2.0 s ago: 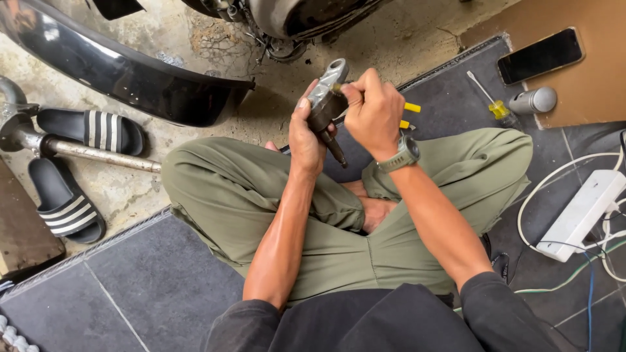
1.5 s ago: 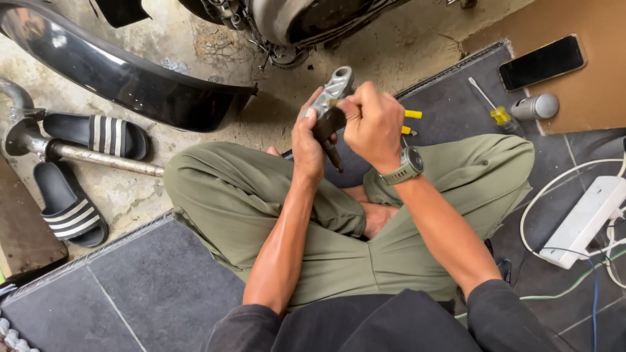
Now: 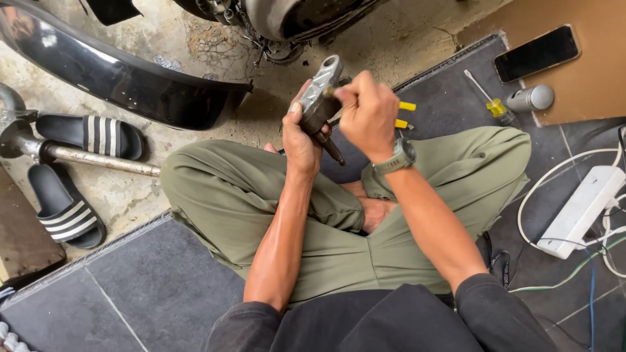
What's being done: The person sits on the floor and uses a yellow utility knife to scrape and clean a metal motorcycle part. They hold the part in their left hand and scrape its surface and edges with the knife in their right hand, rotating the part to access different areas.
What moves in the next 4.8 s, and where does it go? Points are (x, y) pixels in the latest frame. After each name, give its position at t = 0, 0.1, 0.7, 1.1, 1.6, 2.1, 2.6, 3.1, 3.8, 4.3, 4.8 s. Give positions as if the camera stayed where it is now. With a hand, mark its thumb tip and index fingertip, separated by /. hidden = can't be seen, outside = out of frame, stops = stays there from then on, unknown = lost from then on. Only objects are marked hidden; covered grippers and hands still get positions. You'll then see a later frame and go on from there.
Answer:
small yellow wire brush: (338, 94) (336, 105) (343, 87) (337, 95) (399, 61) (411, 76) (391, 92) (366, 91) (350, 93) (343, 98) (336, 112)
left hand: (296, 105)/(307, 82) (295, 104)/(305, 80) (298, 104)/(309, 82) (298, 105)/(314, 86) (291, 102)/(314, 84) (283, 94)/(321, 95) (281, 90)/(320, 95) (291, 89)/(324, 105) (283, 94)/(317, 107) (285, 91)/(318, 103) (287, 99)/(311, 94)
right hand: (335, 89)/(350, 95) (329, 99)/(342, 107) (338, 82)/(354, 91) (338, 91)/(352, 99) (410, 55)/(412, 72) (420, 72)/(418, 91) (388, 89)/(388, 84) (353, 94)/(361, 95) (345, 94)/(353, 97) (344, 101)/(349, 107) (337, 115)/(341, 120)

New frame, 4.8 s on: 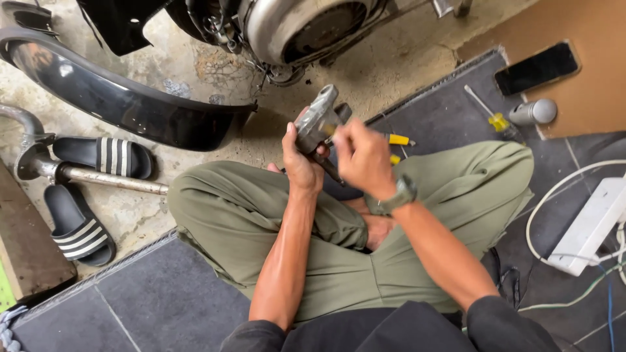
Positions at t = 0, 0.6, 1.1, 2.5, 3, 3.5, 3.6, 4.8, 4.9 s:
small yellow wire brush: (335, 132) (342, 122) (346, 125) (357, 122) (358, 121) (368, 114) (368, 112) (359, 122) (375, 109)
left hand: (287, 121)/(311, 114) (281, 124)/(303, 121) (282, 123)/(305, 128) (297, 117)/(322, 132) (293, 116)/(321, 131) (297, 118)/(326, 129) stops
right hand: (337, 135)/(341, 140) (345, 126)/(348, 128) (348, 130)/(354, 130) (326, 135)/(342, 137) (330, 131)/(344, 133) (336, 125)/(353, 128) (339, 123)/(354, 125) (332, 130)/(349, 138) (348, 115)/(360, 119)

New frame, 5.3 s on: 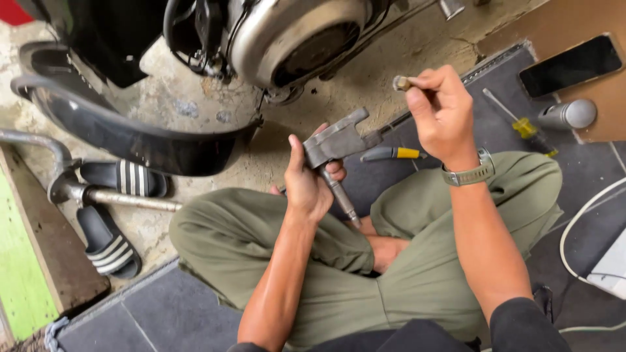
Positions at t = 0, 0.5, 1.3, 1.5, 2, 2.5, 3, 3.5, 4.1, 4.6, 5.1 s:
forked metal motorcycle part with axle: (335, 145) (360, 116) (373, 123) (381, 123) (389, 128) (376, 132) (365, 134) (349, 128) (318, 164) (338, 176) (357, 144)
small yellow wire brush: (411, 83) (416, 66) (445, 88) (450, 99) (442, 107) (449, 77) (412, 90) (429, 103) (451, 127) stops
yellow and gray utility knife: (392, 154) (392, 154) (392, 154) (392, 154) (392, 154) (392, 154) (392, 154) (392, 154) (392, 154) (410, 103) (441, 138)
left hand: (290, 134)/(328, 128) (310, 102)/(350, 110) (342, 109)/(352, 110) (387, 143)/(354, 94) (398, 147)/(380, 101) (391, 144)/(369, 102) (380, 158)/(355, 102) (351, 151)/(336, 100) (305, 194)/(299, 124) (311, 201)/(330, 134) (334, 144)/(363, 131)
right hand: (412, 89)/(417, 89) (416, 80)/(416, 73) (433, 96)/(423, 87) (431, 107)/(428, 92) (415, 126)/(433, 96) (445, 86)/(443, 77) (396, 103)/(394, 102) (406, 108)/(404, 107) (368, 129)/(387, 116) (402, 118)/(412, 114) (424, 132)/(406, 122)

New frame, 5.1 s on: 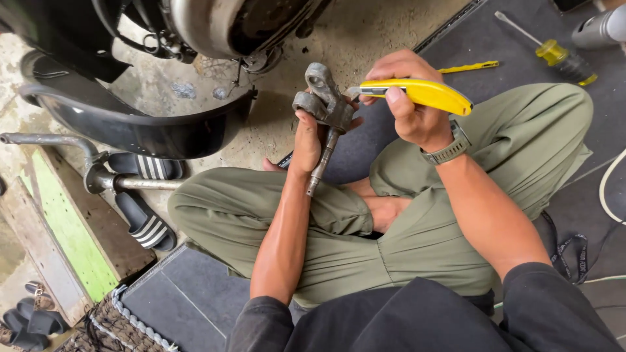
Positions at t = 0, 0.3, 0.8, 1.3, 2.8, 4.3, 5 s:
forked metal motorcycle part with axle: (330, 110) (331, 113) (322, 120) (293, 128) (317, 108) (307, 114) (294, 112)
small yellow wire brush: (462, 67) (462, 67) (462, 67) (462, 67) (462, 67) (440, 70) (384, 61)
yellow and gray utility knife: (416, 93) (403, 95) (390, 123) (358, 148) (375, 118) (376, 106) (376, 106)
left hand: (299, 114)/(338, 92) (297, 112)/(346, 103) (288, 106)/(343, 104) (262, 121)/(319, 115) (299, 95)/(324, 118) (275, 98)/(313, 112) (278, 144)/(289, 78)
right hand: (391, 89)/(373, 78) (353, 97)/(362, 82) (344, 114)/(347, 100) (322, 131)/(323, 116) (333, 106)/(331, 93) (421, 99)/(430, 75) (390, 65)/(390, 60)

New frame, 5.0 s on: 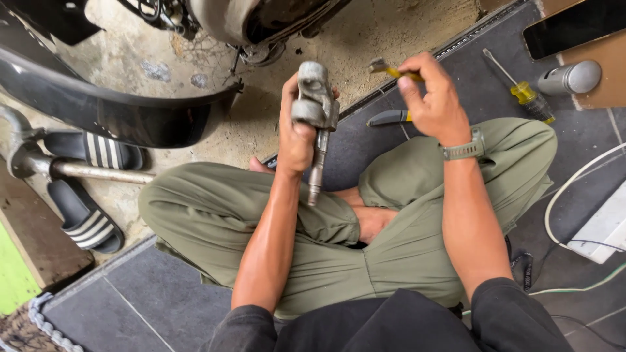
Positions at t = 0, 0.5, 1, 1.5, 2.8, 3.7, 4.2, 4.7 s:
forked metal motorcycle part with axle: (316, 108) (338, 116) (339, 112) (339, 109) (343, 108) (349, 108) stops
small yellow wire brush: (401, 73) (372, 96) (386, 85) (406, 65) (402, 68) stops
left hand: (302, 136)/(311, 75) (359, 143)/(324, 84) (358, 135)/(328, 87) (357, 130)/(329, 84) (358, 127)/(331, 78) (352, 127)/(339, 83) stops
right hand: (401, 78)/(400, 75) (363, 99)/(370, 93) (377, 92)/(392, 95) (384, 77)/(397, 86) (380, 77)/(395, 83) (377, 85)/(393, 89) (375, 84)/(390, 89) (379, 81)/(396, 89)

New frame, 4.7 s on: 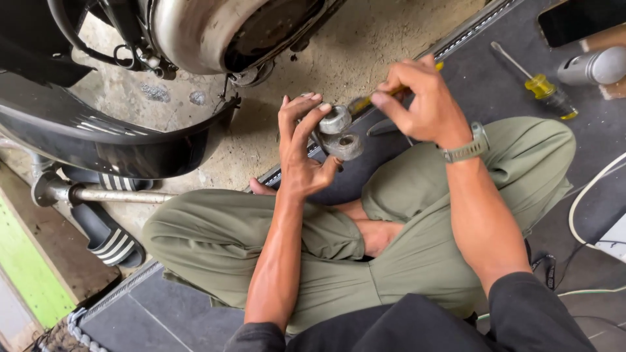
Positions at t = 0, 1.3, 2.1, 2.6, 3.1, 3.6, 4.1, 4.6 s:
forked metal motorcycle part with axle: (338, 135) (347, 138) (345, 140) (334, 139) (325, 142) (324, 142) (328, 137) (329, 138)
small yellow wire brush: (391, 90) (387, 100) (373, 119) (362, 122) (432, 102) (455, 112) stops
yellow and gray utility knife: (382, 127) (382, 127) (382, 127) (382, 127) (382, 127) (379, 148) (334, 162) hidden
left hand: (341, 156)/(328, 109) (342, 146)/(346, 116) (351, 159)/(336, 110) (354, 167)/(327, 103) (345, 168)/(324, 99) (354, 165)/(319, 105) (361, 160)/(326, 107) (359, 156)/(328, 113)
right hand: (372, 96)/(392, 102) (365, 116)/(387, 115) (371, 120)/(370, 118) (370, 114)/(371, 111) (445, 101)/(439, 96) (399, 144)/(405, 116) (437, 89)/(441, 64) (371, 127)/(369, 106)

